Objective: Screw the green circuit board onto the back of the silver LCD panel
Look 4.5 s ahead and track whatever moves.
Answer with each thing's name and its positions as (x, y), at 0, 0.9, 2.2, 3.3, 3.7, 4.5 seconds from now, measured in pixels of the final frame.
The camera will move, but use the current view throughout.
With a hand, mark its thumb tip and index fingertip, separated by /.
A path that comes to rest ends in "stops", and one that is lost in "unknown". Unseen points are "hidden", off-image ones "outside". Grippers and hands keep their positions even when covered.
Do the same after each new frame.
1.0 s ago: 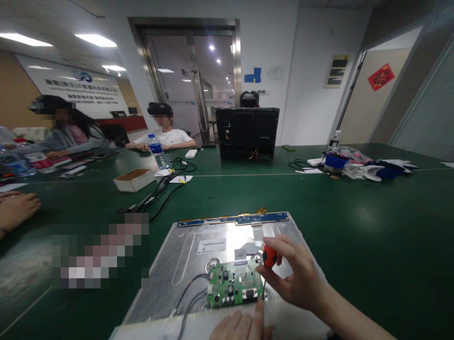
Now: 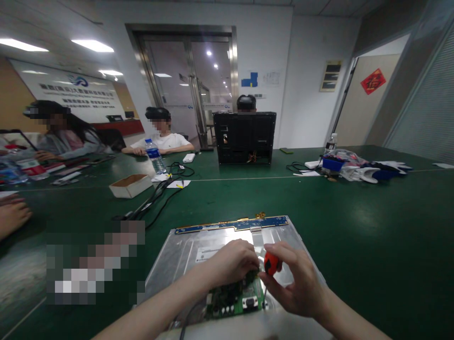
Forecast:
orange-handled screwdriver: (270, 266) (271, 267) (272, 269) (272, 241) (263, 238) (265, 236)
left hand: (251, 266)/(254, 278) (253, 262)/(253, 272) (256, 264)/(260, 271) stops
right hand: (270, 272)/(264, 250) (271, 274)/(264, 252) (272, 276)/(265, 255) (269, 244)/(270, 226) (257, 243)/(256, 224) (259, 242)/(259, 220)

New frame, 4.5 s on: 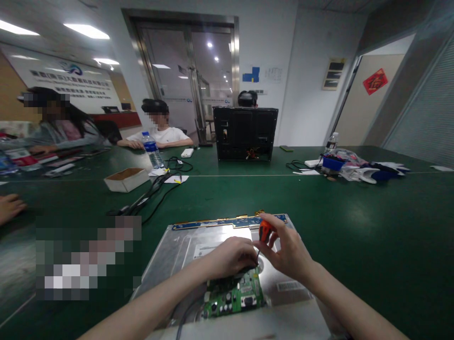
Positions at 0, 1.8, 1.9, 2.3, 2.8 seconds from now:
orange-handled screwdriver: (265, 235) (274, 263) (274, 261) (272, 266) (268, 270)
right hand: (259, 240)/(259, 219) (270, 265)/(268, 244) (270, 265)/(268, 243) (270, 270)/(266, 248) (264, 275)/(259, 248)

